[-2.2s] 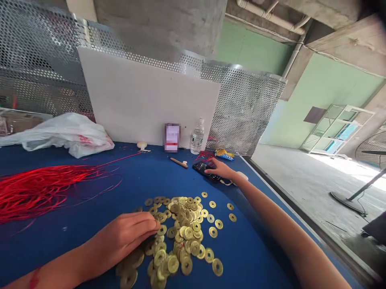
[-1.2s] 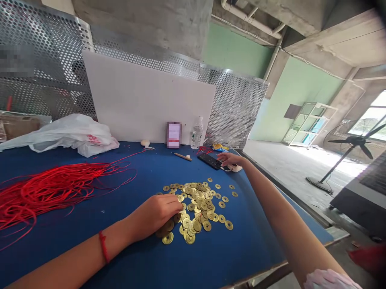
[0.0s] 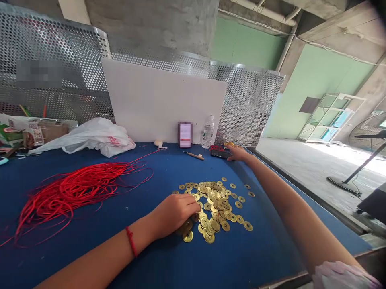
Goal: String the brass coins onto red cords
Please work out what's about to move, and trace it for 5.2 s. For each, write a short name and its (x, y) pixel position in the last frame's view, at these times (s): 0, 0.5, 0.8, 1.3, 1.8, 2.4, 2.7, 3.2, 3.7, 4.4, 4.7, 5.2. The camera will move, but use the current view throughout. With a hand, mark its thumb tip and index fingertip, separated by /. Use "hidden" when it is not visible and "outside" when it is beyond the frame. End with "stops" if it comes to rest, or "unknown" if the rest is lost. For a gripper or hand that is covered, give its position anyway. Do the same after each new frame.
pile of brass coins: (210, 206) (210, 206) (210, 206) (215, 209) (212, 208) (217, 204) (218, 209) (218, 209) (218, 209) (218, 209) (218, 204) (215, 200)
left hand: (195, 210)/(196, 215) (200, 210)/(202, 201) (178, 245)/(184, 197) (222, 233)/(215, 192) (225, 213)/(214, 173) (224, 199)/(209, 172) (194, 172)/(178, 167) (206, 172)/(200, 175) (195, 183)/(198, 182) (193, 188)/(186, 184) (209, 198)/(204, 194) (176, 280)/(189, 273)
right hand: (228, 160)/(224, 146) (240, 159)/(240, 151) (247, 198)/(236, 172) (223, 222)/(216, 191) (206, 198)/(203, 183) (215, 183)/(209, 171) (232, 179)/(225, 176) (219, 178)/(212, 174) (230, 180)/(221, 179) (253, 192)/(255, 194) (244, 207)/(244, 208) (287, 249)/(262, 242)

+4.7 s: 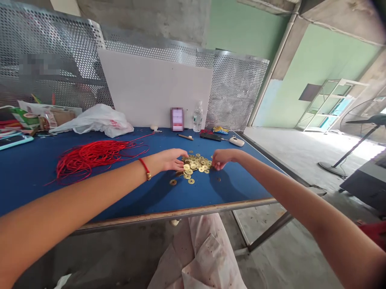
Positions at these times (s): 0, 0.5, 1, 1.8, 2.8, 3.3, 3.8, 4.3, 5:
left hand: (186, 159)/(184, 158) (159, 196)/(169, 196) (175, 181)/(181, 182) (187, 211)/(197, 190) (200, 148)/(195, 152) (189, 141)/(189, 150) (134, 155)/(132, 146) (134, 145)/(131, 145) (135, 150)/(134, 152)
right hand: (215, 168)/(215, 169) (237, 187)/(222, 185) (223, 181)/(211, 178) (202, 203)/(196, 192) (207, 156)/(208, 158) (198, 153)/(195, 154) (198, 154)/(196, 155) (200, 155)/(198, 156) (197, 158)/(197, 157)

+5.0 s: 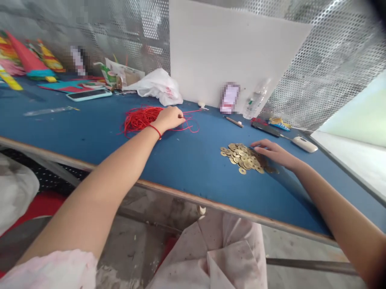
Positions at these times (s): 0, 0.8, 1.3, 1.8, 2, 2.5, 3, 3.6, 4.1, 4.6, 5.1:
single red cord: (188, 119) (185, 115) (176, 95) (235, 120) (268, 124) (258, 59) (276, 84) (264, 78) (250, 99) (242, 135) (223, 132)
left hand: (184, 119)/(183, 121) (182, 112)/(182, 116) (178, 88)/(181, 90) (245, 113)/(250, 118) (274, 108)/(280, 109) (245, 62)/(246, 64) (293, 56)/(298, 66) (266, 85)/(265, 87) (245, 110)/(242, 112) (224, 123)/(225, 119) (218, 129)/(223, 128)
right hand: (253, 148)/(249, 147) (254, 149)/(250, 148) (256, 148)/(250, 148) (256, 137)/(252, 132) (262, 111)/(258, 110) (294, 51)/(287, 44) (288, 60)/(274, 63) (295, 58)/(288, 50) (292, 73)/(288, 67) (266, 130)/(266, 128) (232, 137)/(228, 136)

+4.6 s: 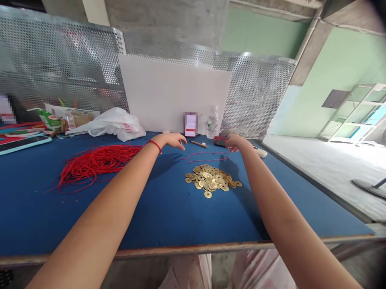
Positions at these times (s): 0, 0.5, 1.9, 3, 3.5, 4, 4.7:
single red cord: (206, 157) (188, 159) (190, 134) (201, 113) (208, 132) (200, 156) (201, 138)
left hand: (185, 151)/(188, 146) (181, 158)/(187, 155) (193, 120)/(198, 133) (202, 115)/(204, 118) (196, 134)/(195, 137) (195, 140)/(194, 142) (199, 136)/(197, 139)
right hand: (224, 149)/(224, 147) (196, 162)/(193, 162) (192, 126)/(188, 130) (217, 103)/(214, 104) (235, 130)/(233, 129) unknown

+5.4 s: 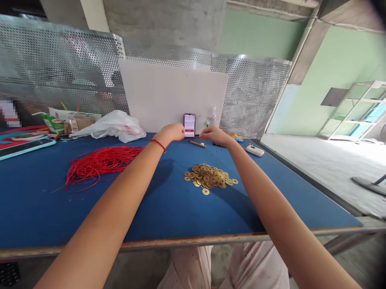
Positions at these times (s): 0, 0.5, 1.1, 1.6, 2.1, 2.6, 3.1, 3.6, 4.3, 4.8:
single red cord: (195, 136) (200, 136) (199, 133) (201, 135) (203, 149) (200, 151) (195, 152) (198, 151) (198, 143) (195, 144)
left hand: (185, 138)/(185, 138) (205, 130)/(201, 136) (201, 135)/(198, 137) (205, 134)/(200, 138) (206, 152)/(202, 154) (202, 150)/(200, 153) (201, 150)/(197, 155) (201, 149)/(198, 153) (194, 137)/(193, 140) (196, 138)/(196, 142)
right hand: (200, 137)/(201, 140) (198, 134)/(199, 138) (200, 133)/(201, 138) (202, 134)/(204, 139) (204, 149)/(204, 152) (204, 145)/(204, 143) (200, 150)/(197, 148) (202, 148)/(199, 146) (206, 141)/(203, 141) (200, 147)/(200, 144)

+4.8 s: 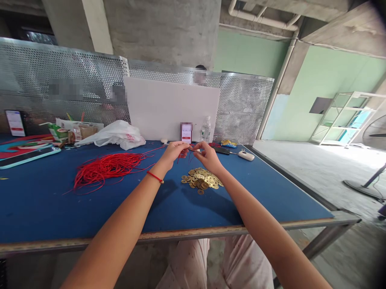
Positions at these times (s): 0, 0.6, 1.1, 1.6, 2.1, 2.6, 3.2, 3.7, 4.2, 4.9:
single red cord: (191, 150) (191, 150) (191, 150) (194, 151) (198, 154) (199, 156) (196, 156) (197, 153) (197, 153) (196, 157)
left hand: (191, 145)/(191, 148) (191, 145)/(192, 149) (191, 146)/(191, 149) (193, 150)/(192, 153) (198, 153)/(198, 158) stops
right hand: (195, 153)/(195, 150) (194, 155)/(195, 156) (192, 157)/(193, 158) (200, 148)/(195, 145) (200, 145)/(201, 146) (196, 148)/(196, 150) (195, 149)/(197, 153) (198, 151)/(199, 155) stops

